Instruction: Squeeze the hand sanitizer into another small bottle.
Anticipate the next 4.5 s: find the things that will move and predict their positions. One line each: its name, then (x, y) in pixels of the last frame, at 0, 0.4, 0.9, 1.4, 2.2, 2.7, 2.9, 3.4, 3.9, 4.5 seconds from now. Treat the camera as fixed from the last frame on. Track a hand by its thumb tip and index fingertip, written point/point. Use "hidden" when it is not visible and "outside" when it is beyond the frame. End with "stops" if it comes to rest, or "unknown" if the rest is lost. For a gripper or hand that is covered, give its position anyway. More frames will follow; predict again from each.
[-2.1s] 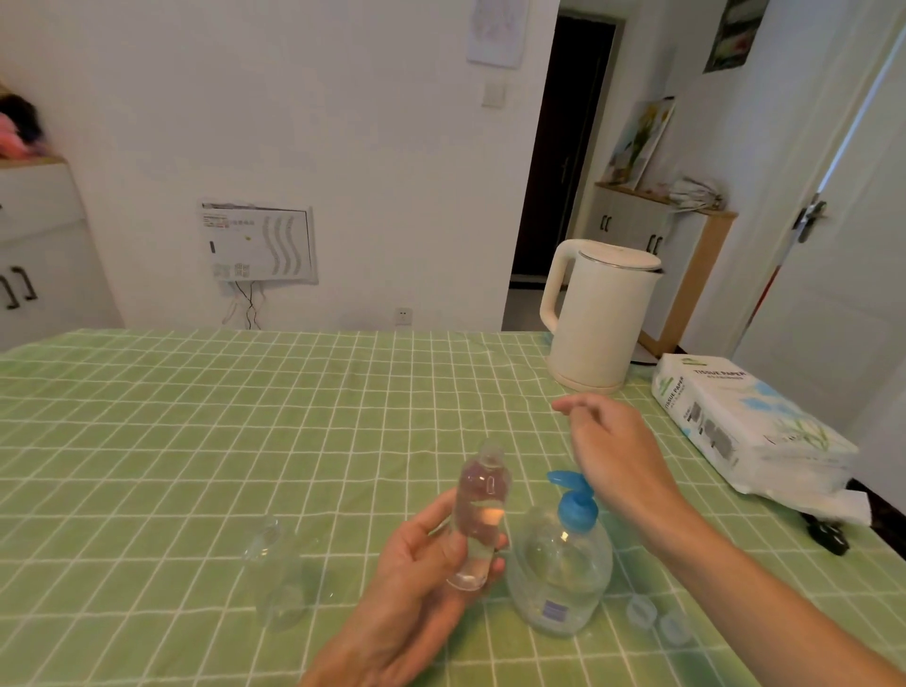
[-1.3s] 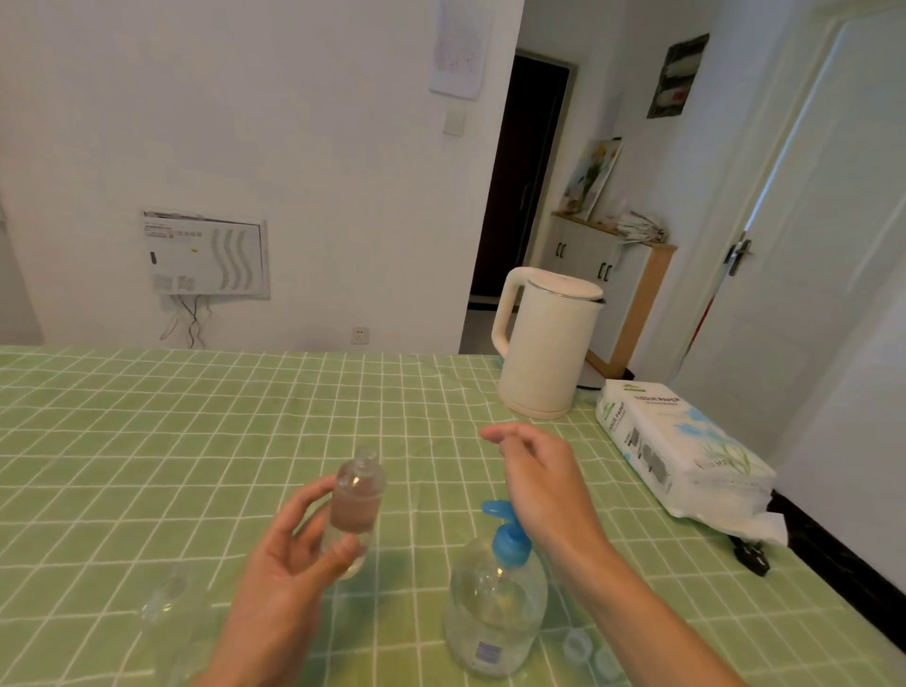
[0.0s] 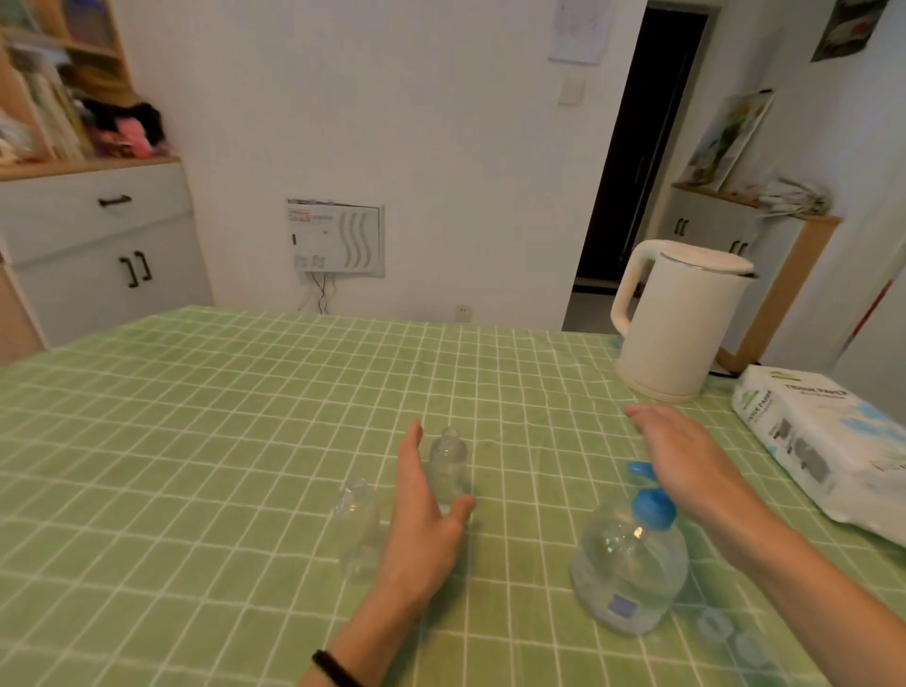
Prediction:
small clear plastic bottle: (358, 530) (358, 530) (358, 530) (377, 511) (545, 486) (554, 487) (551, 492) stops
left hand: (473, 498)/(418, 415) (527, 464)/(425, 355) (382, 551)/(311, 474) (402, 534)/(372, 490) (553, 510)/(552, 456) (560, 513)/(565, 461) stops
right hand: (641, 412)/(626, 426) (638, 412)/(634, 427) (631, 412)/(629, 428) (631, 411)/(625, 434) (628, 409)/(615, 431) (624, 416)/(608, 428) (622, 433)/(605, 443) (628, 423)/(623, 444) (630, 430)/(608, 436) (635, 434)/(612, 435)

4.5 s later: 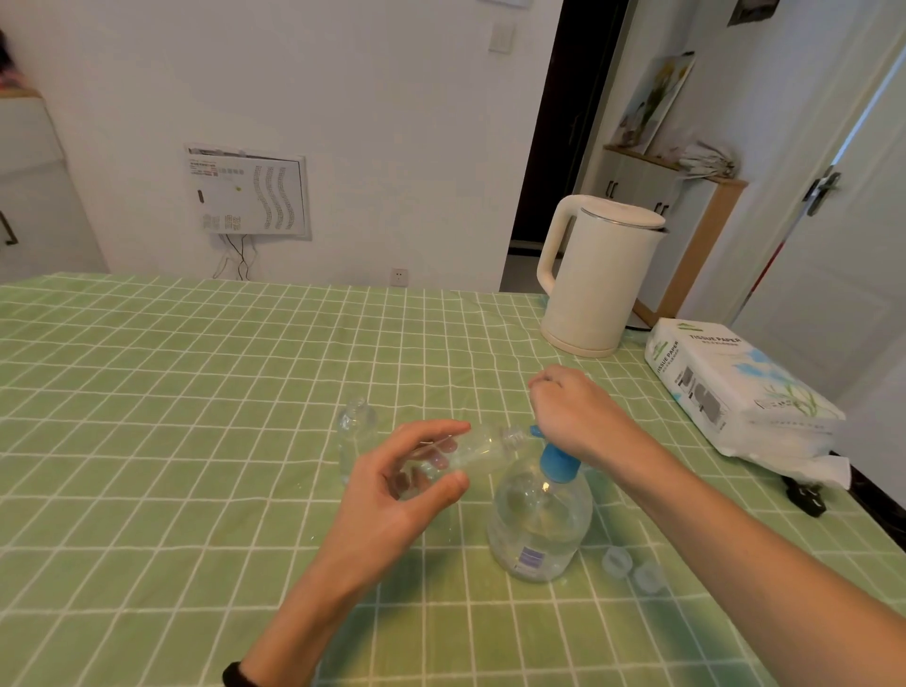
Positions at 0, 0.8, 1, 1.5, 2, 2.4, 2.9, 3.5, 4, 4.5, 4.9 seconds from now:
right hand: (547, 389)/(527, 392) (543, 370)/(546, 340) (539, 381)/(540, 349) (542, 386)/(537, 364) (548, 382)/(540, 360) (562, 359)/(554, 336) (566, 369)/(567, 348) (563, 374)/(565, 347) (562, 380)/(564, 356) (563, 384)/(563, 360) (559, 391)/(557, 373)

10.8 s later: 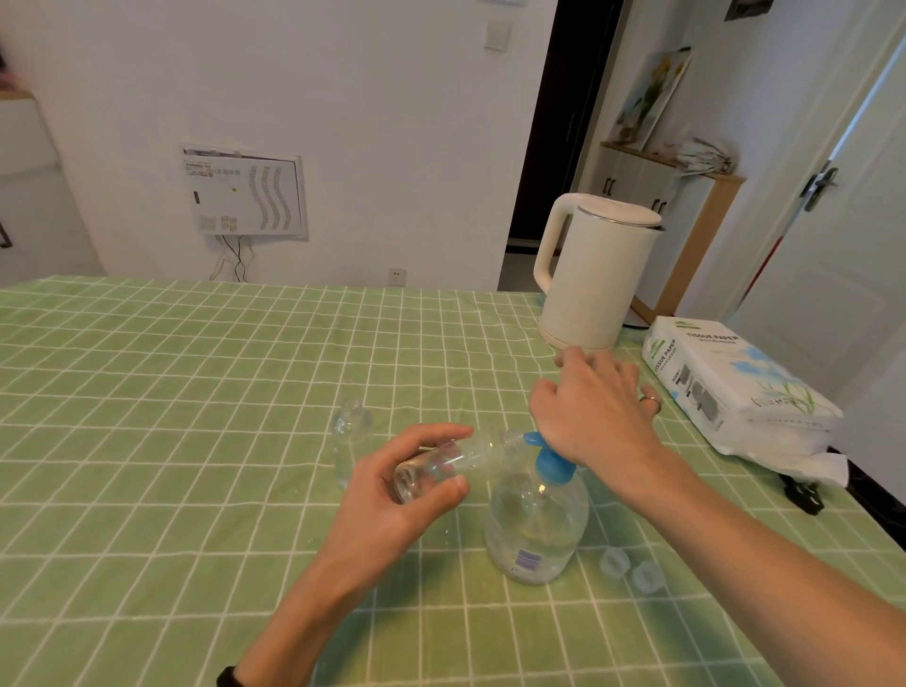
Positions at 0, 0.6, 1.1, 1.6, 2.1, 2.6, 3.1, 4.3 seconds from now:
right hand: (550, 385)/(559, 371) (550, 385)/(559, 370) (553, 377)/(562, 363) (553, 370)/(565, 353) (552, 380)/(562, 366) (549, 384)/(558, 369) (551, 381)/(568, 355) (550, 387)/(564, 369)

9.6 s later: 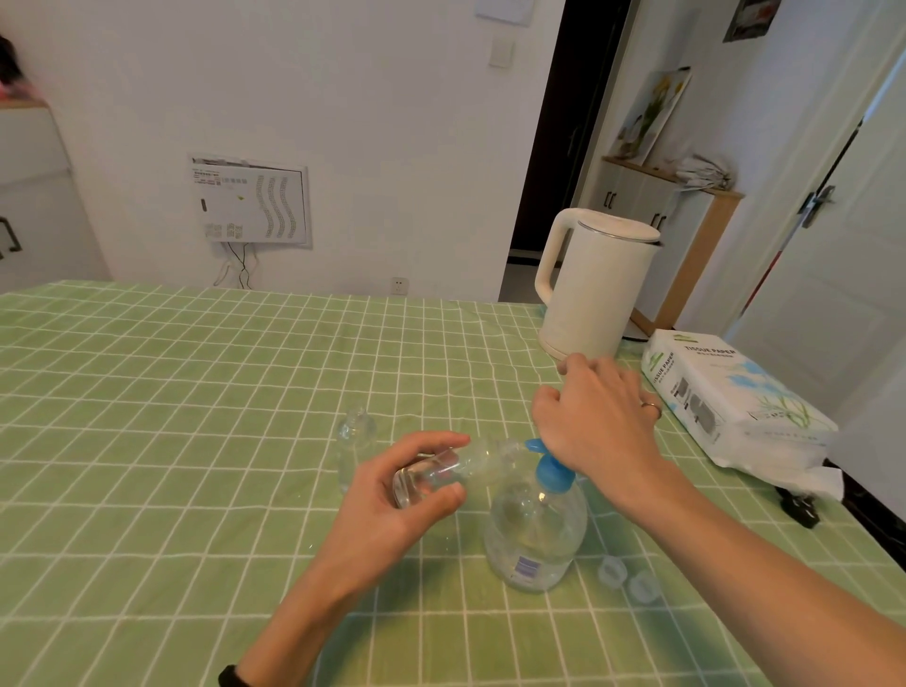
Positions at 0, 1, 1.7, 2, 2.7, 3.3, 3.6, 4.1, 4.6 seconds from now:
small clear plastic bottle: (454, 467) (458, 469) (458, 469) (457, 469) (457, 470) (460, 470) (457, 467) (460, 467) (467, 483)
left hand: (465, 489)/(468, 438) (466, 490)/(470, 437) (468, 490)/(471, 438) (468, 490)/(470, 440) (467, 490)/(471, 438) (469, 492)/(473, 442) (465, 490)/(470, 439) (462, 482)/(458, 459) (459, 455)/(474, 469)
right hand: (551, 392)/(559, 381) (552, 383)/(564, 370) (547, 378)/(570, 348) (545, 393)/(561, 383) (549, 391)/(563, 381) (549, 391)/(564, 377) (550, 394)/(562, 381) (551, 385)/(562, 371) (548, 385)/(558, 378)

